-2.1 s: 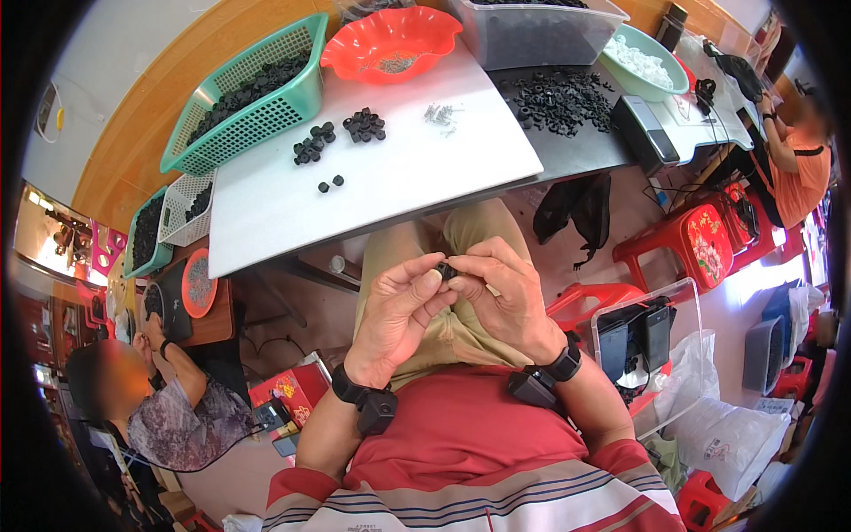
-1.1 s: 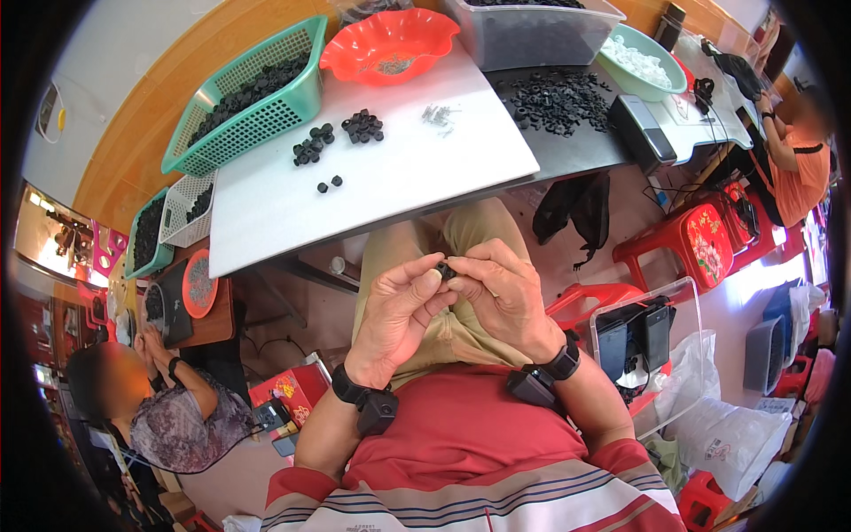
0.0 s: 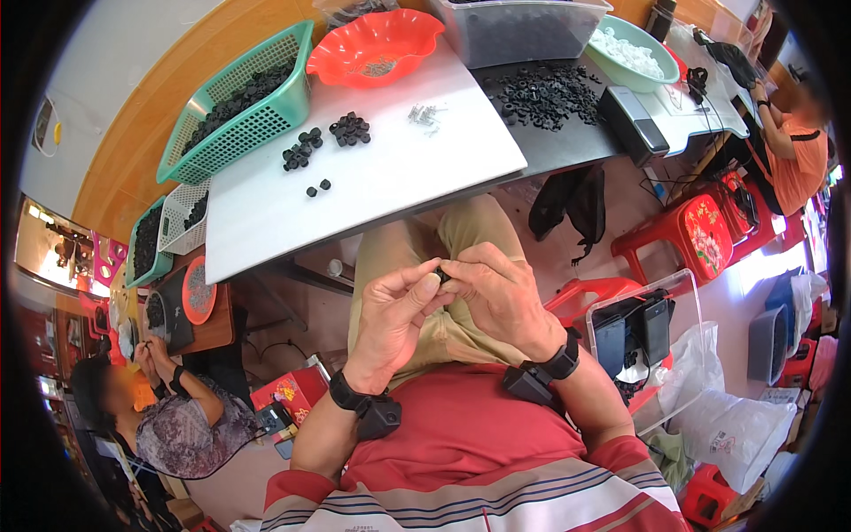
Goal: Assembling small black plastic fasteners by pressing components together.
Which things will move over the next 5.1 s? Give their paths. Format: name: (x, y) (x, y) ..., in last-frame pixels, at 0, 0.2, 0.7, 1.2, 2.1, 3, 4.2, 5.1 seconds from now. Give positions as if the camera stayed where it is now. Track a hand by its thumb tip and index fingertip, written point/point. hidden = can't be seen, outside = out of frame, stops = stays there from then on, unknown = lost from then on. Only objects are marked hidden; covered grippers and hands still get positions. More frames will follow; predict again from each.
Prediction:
black plastic fastener: (441, 275) (443, 275) (452, 277) (455, 297) (438, 296) (429, 291) hidden hidden
left hand: (429, 282)/(441, 263) (430, 279)/(443, 263) (436, 284)/(447, 269) (443, 293)/(441, 269) (426, 293)/(433, 276) (424, 304)/(425, 285) (236, 138)/(232, 125) (205, 139)/(201, 130)
right hand: (461, 285)/(447, 263) (460, 281)/(449, 265) (457, 288)/(461, 277) (452, 310)/(442, 284) (443, 312)/(439, 289) (449, 133)/(445, 126) (453, 143)/(455, 133) (457, 143)/(459, 135)

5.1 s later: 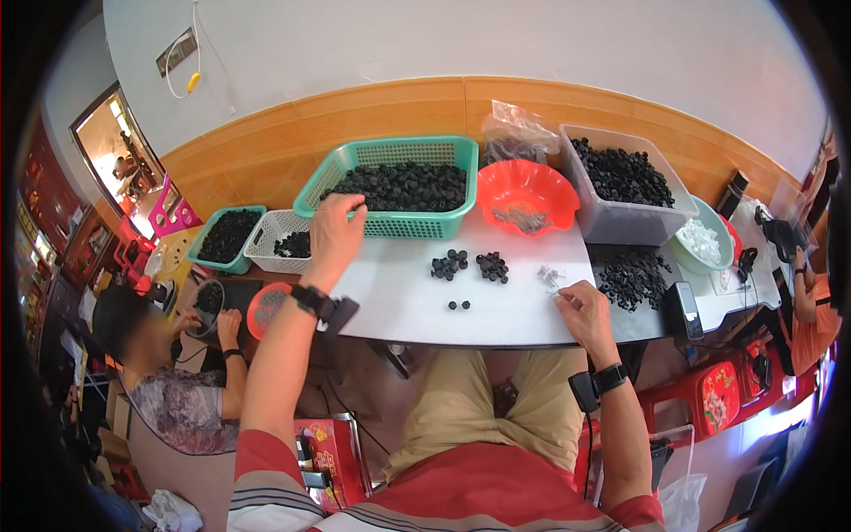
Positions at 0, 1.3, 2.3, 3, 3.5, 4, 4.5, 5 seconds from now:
left hand: (363, 209)/(360, 198) (373, 194)/(370, 181) (422, 199)/(437, 191) (409, 204)/(419, 197) (409, 204)/(417, 198) (507, 257)/(520, 241) outside outside

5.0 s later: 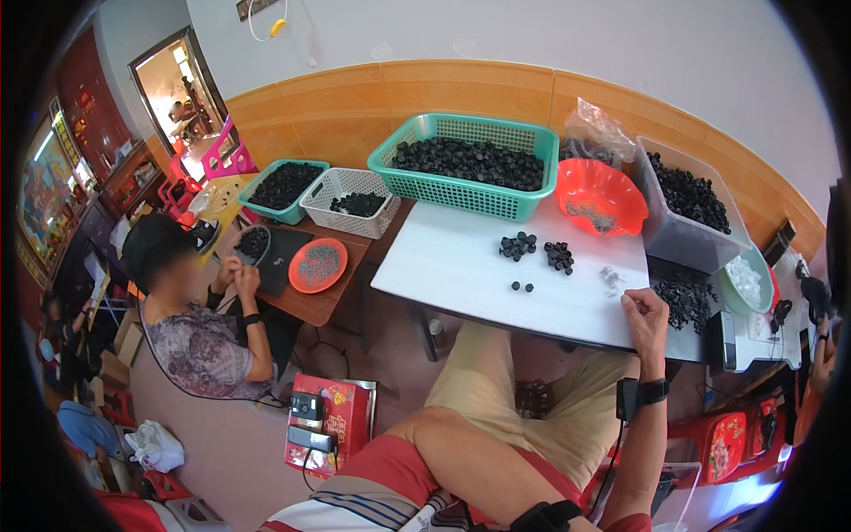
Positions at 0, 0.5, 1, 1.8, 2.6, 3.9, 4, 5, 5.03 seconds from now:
right hand: (625, 300)/(626, 298) (623, 300)/(624, 298) (622, 299)/(624, 298) (621, 302)/(623, 299) (617, 301)/(620, 298) (627, 283)/(624, 271) (631, 287)/(625, 270) (572, 299)/(571, 291) (571, 299)/(569, 291)

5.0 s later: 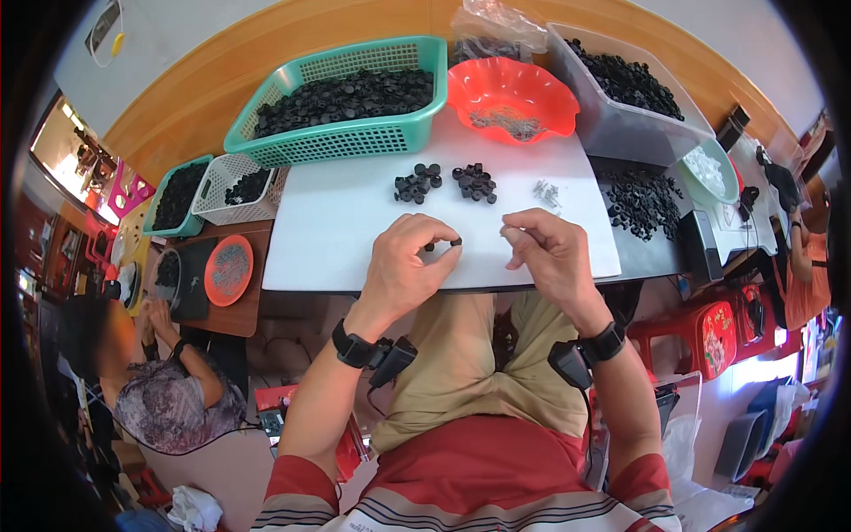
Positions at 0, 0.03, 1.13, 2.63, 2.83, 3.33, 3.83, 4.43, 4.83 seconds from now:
small black plastic plunger: (456, 241) (457, 241) (461, 252) (467, 238) (467, 236) (470, 239) (492, 228) (497, 230) (502, 228)
small metal spring: (504, 231) (502, 231) (462, 243) hidden hidden hidden (481, 225) (487, 227) (492, 225)
left hand: (456, 252)/(454, 240) (456, 253)/(453, 240) (458, 262)/(453, 242) (454, 244)/(459, 225) (452, 239)/(456, 224) (454, 240)/(458, 227) (431, 258)/(433, 236) (439, 243)/(441, 226) (431, 192)/(427, 182)
right hand: (507, 235)/(503, 225) (505, 235)/(501, 225) (475, 251)/(468, 239) (468, 252)/(471, 232) (467, 252)/(469, 228) (469, 251)/(476, 233) (486, 243)/(495, 222) (492, 243)/(500, 225) (496, 240)/(503, 224)

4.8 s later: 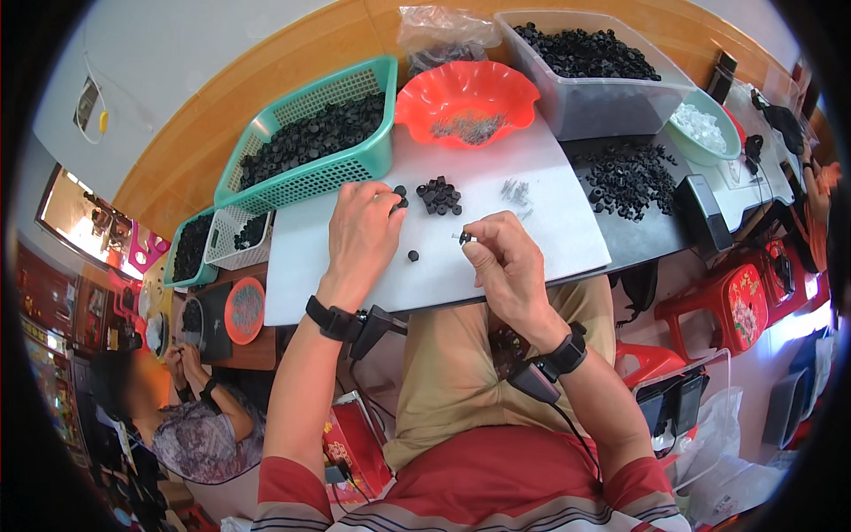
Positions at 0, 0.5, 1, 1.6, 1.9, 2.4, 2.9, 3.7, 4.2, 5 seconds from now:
small black plastic plunger: (465, 238) (468, 238) (468, 237) (467, 239) (465, 238) (442, 259) (442, 266) (447, 274) (450, 278) (463, 283)
round black plastic housing: hidden (405, 207) (422, 243) (424, 252) (422, 250) (428, 257) (434, 264) (442, 272) (445, 276) (458, 280)
left hand: (400, 214)/(395, 204) (404, 222)/(399, 215) (425, 255)/(423, 237) (411, 255)/(418, 242) (405, 252)/(414, 241) (410, 259)/(419, 245) (419, 266)/(429, 251) (426, 274)/(437, 261) (432, 278)/(441, 266) (446, 283)/(456, 270)
right hand: (463, 251)/(467, 234) (465, 251)/(469, 234) (466, 249)/(469, 233) (464, 251)/(467, 235) (463, 252)/(466, 235) (448, 271)/(446, 249) (448, 277)/(444, 256) (453, 284)/(448, 263) (461, 287)/(454, 266) (477, 291)/(469, 269)

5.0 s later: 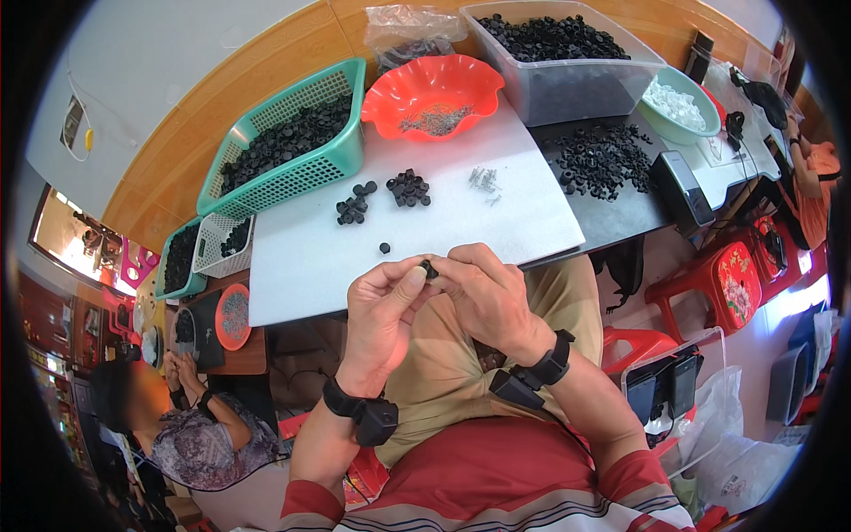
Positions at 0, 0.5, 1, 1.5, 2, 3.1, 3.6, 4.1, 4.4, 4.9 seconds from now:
small black plastic plunger: (432, 271) (436, 275) (437, 279) (438, 283) (441, 281) (420, 283) (426, 305) (416, 313) (404, 310) hidden
round black plastic housing: (427, 269) (430, 273) (432, 275) (434, 279) (439, 280) (416, 283) (423, 305) (413, 313) (400, 310) hidden
left hand: (415, 272)/(425, 259) (418, 278)/(426, 263) (421, 283)/(427, 267) (424, 288)/(430, 271) (430, 289)/(435, 274) (420, 296)/(415, 269) (426, 314)/(420, 293) (418, 323)/(412, 302) (407, 319)/(400, 297) (302, 220)/(294, 208)
right hand: (448, 279)/(436, 257) (448, 282)/(440, 262) (454, 285)/(442, 266) (449, 291)/(447, 273) (449, 290)/(451, 280) (462, 253)/(461, 232) (460, 246)/(460, 231) (463, 240)/(463, 229) (465, 238)/(467, 230) (468, 241)/(469, 235)

